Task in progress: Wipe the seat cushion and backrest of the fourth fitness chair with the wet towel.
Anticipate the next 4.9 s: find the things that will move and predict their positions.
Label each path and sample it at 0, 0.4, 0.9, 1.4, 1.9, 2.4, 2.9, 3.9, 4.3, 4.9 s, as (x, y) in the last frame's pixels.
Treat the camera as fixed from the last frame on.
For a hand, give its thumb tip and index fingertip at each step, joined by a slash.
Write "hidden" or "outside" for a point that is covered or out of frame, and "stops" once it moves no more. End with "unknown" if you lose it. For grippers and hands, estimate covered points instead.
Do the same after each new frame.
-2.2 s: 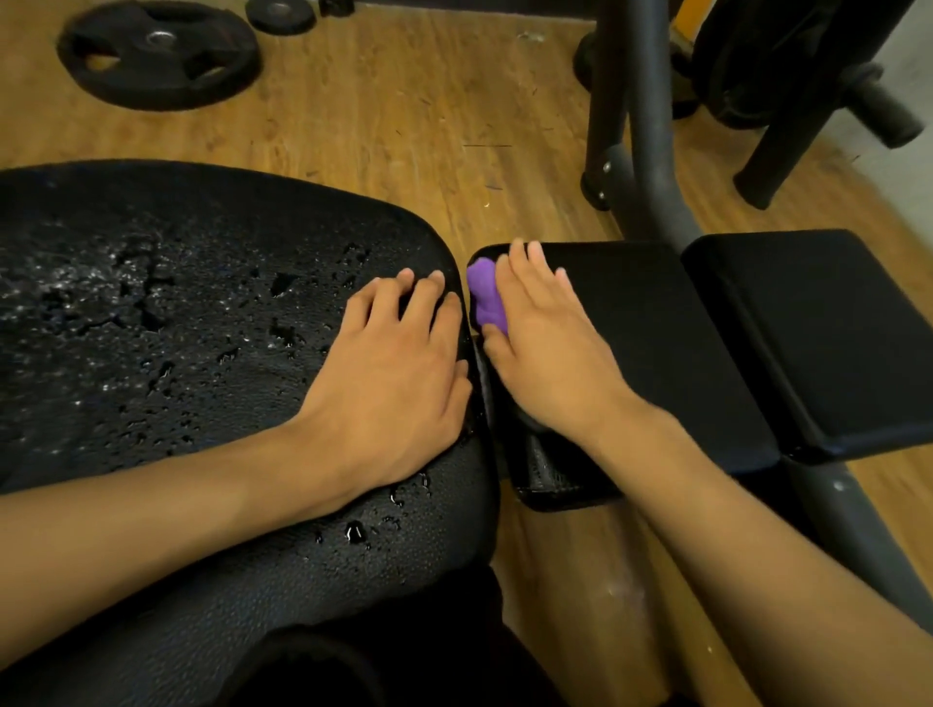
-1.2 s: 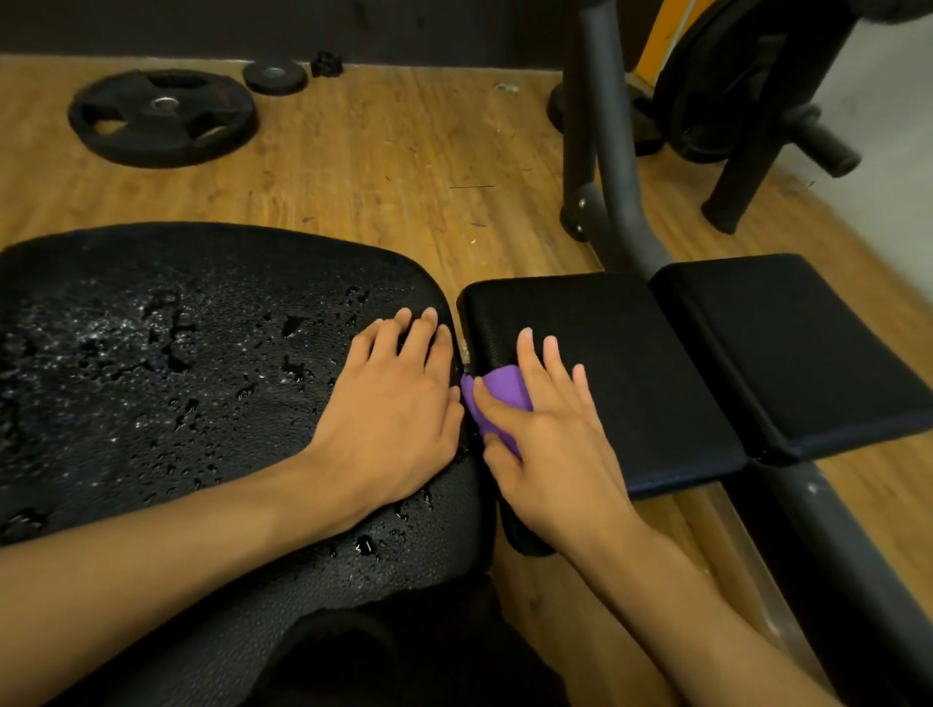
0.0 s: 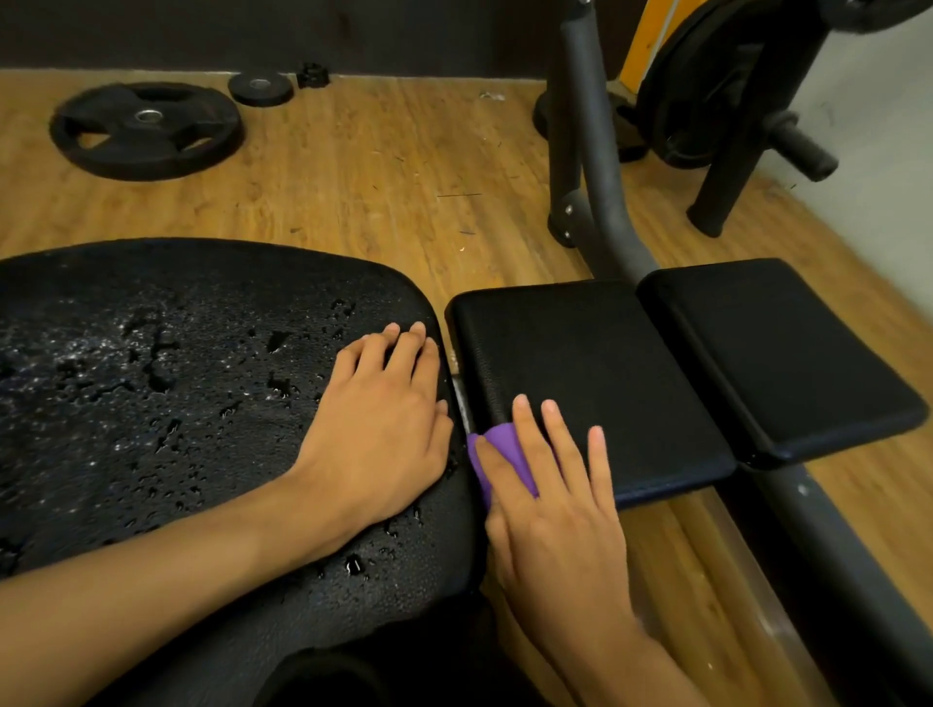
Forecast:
purple and black towel: (503, 455) (461, 285) (538, 451) (599, 443) (686, 416) (574, 279) (485, 327) (550, 316) (510, 291) (557, 309)
left hand: (439, 403)/(415, 353) (444, 399)/(417, 347) (450, 401)/(418, 348) (452, 402)/(419, 350) (453, 404)/(419, 351) (459, 401)/(424, 345) (457, 407)/(418, 348) (467, 412)/(421, 347) stops
right hand: (499, 499)/(487, 440) (475, 283)/(479, 251) (499, 499)/(511, 429) (559, 470)/(576, 425) (680, 435)/(672, 405) (583, 258)/(585, 283) (454, 275)/(478, 315) (514, 277)/(528, 306) (507, 269)/(523, 299) (535, 269)/(540, 308)

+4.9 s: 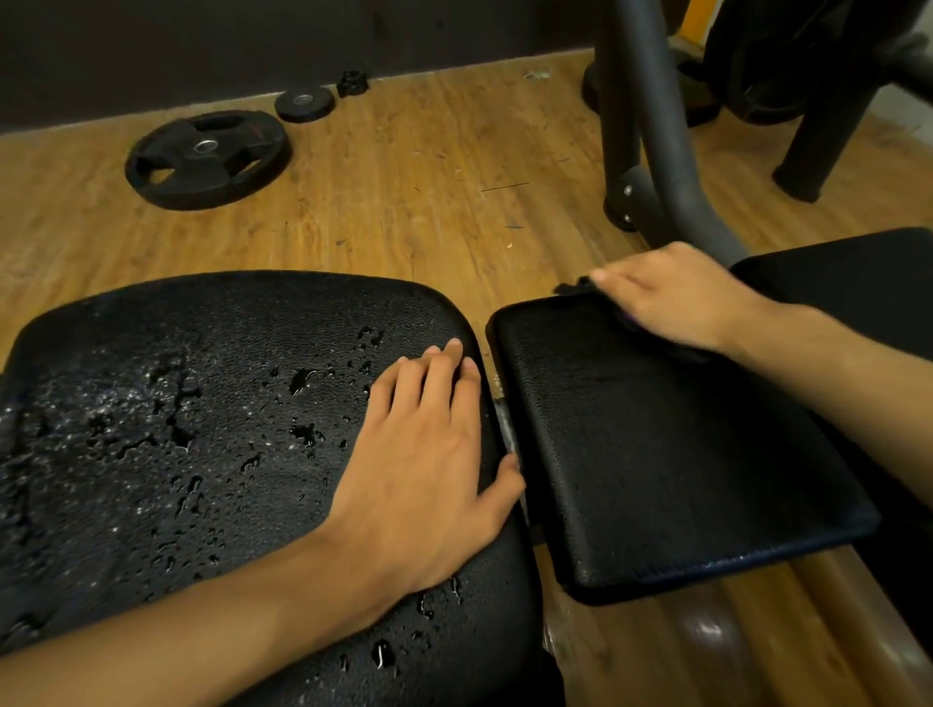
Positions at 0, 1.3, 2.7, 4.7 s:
purple and black towel: (620, 318) (563, 296) (481, 288) hidden
left hand: (509, 457)/(457, 379) (506, 456)/(457, 386) (415, 466)/(384, 367) unknown
right hand: (589, 271)/(598, 316) (566, 269)/(570, 289) (439, 268)/(487, 297) unknown

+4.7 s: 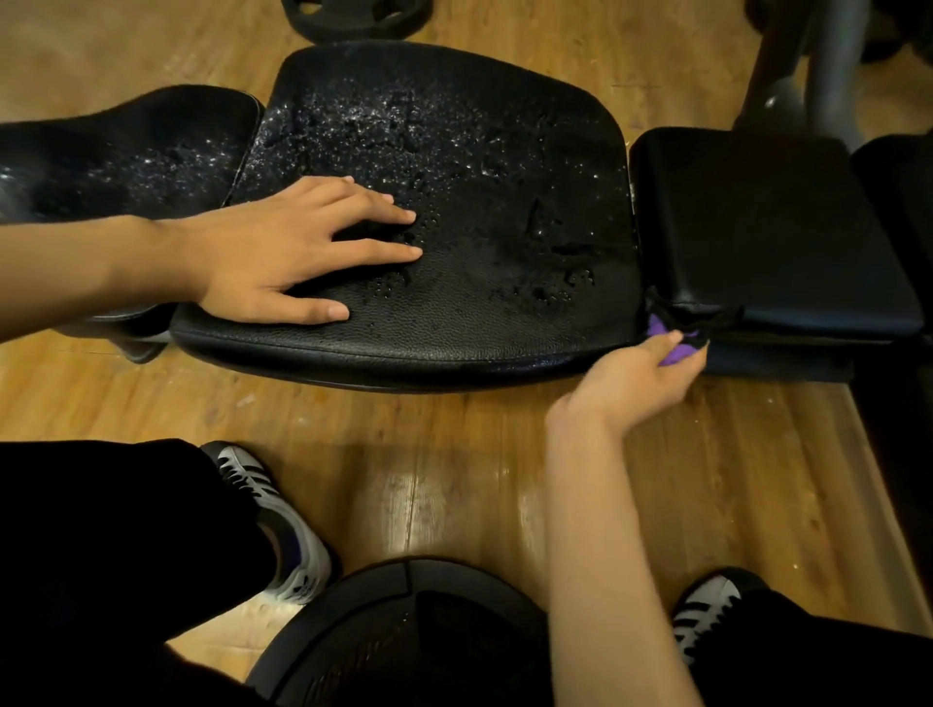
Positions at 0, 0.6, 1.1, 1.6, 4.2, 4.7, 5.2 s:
purple and black towel: hidden hidden (442, 355) (482, 375) (282, 363) (357, 379) (650, 348)

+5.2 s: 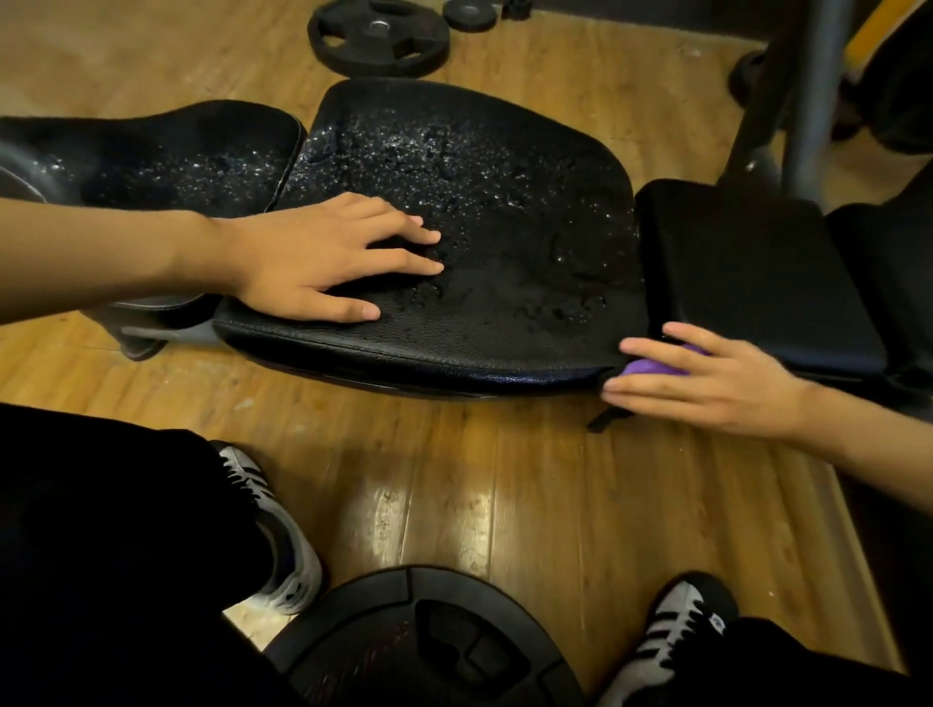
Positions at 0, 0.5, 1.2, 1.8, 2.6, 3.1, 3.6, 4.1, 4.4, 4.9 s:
purple and black towel: (656, 370) (358, 372) (647, 313) (615, 256) (623, 251) (617, 191) (615, 209) (612, 264) (609, 180) (597, 189)
left hand: (394, 308)/(444, 258) (405, 306)/(444, 257) (436, 287)/(452, 254) (480, 289)/(494, 229) stops
right hand: (655, 365)/(603, 360) (368, 380)/(332, 353) (640, 314)/(644, 277) (620, 285)/(628, 226) (613, 281)/(645, 224) (615, 214)/(627, 183) (601, 235)/(626, 190) (602, 281)/(624, 242) (606, 193)/(614, 186) (602, 208)/(595, 175)

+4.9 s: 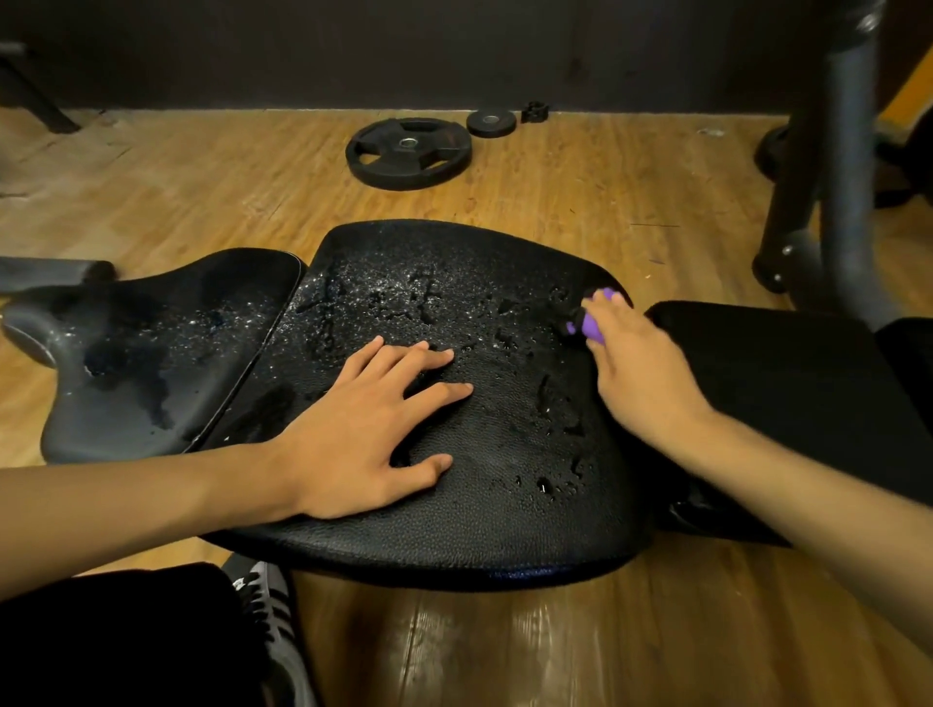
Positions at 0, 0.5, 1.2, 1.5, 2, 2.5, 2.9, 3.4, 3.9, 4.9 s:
purple and black towel: (593, 321) (597, 487) (610, 345) (572, 492) (548, 287) (530, 399) (543, 368) (551, 301) (572, 416) (491, 417)
left hand: (451, 458)/(471, 386) (451, 458)/(468, 387) (453, 459)/(470, 390) (451, 457)/(468, 388) (453, 457)/(470, 386) (449, 455)/(467, 386) (449, 455)/(465, 389) (449, 454)/(463, 392) (448, 453)/(464, 391) (412, 437)/(429, 385)
right hand: (599, 343)/(590, 305) (587, 508)/(612, 416) (602, 364)/(627, 323) (551, 522)/(553, 449) (546, 298)/(550, 265) (522, 414)/(519, 359) (544, 383)/(534, 333) (547, 316)/(536, 272) (565, 428)/(542, 375) (485, 431)/(476, 373)

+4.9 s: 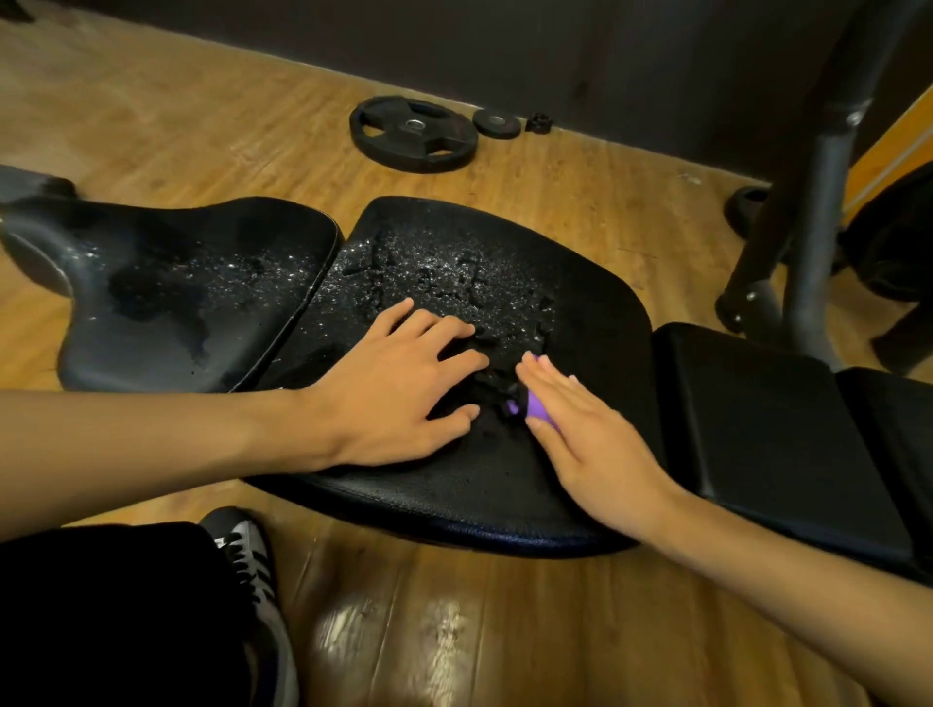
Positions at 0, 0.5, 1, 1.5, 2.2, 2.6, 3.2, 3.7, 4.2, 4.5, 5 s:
purple and black towel: (534, 401) (519, 416) (551, 274) (534, 346) (516, 307) (493, 494) (519, 233) (509, 420) (530, 307) (521, 242) (455, 421)
left hand: (473, 409)/(477, 364) (292, 345)/(300, 306) (291, 376)/(325, 328) stops
right hand: (529, 413)/(522, 359) (510, 434)/(502, 372) (548, 284)/(548, 245) (528, 361)/(528, 317) (515, 318)/(508, 276) (502, 514)/(458, 453) (520, 245)/(516, 211) (512, 438)/(493, 376) (528, 322)/(527, 277) (525, 256)/(530, 220) (457, 446)/(445, 379)

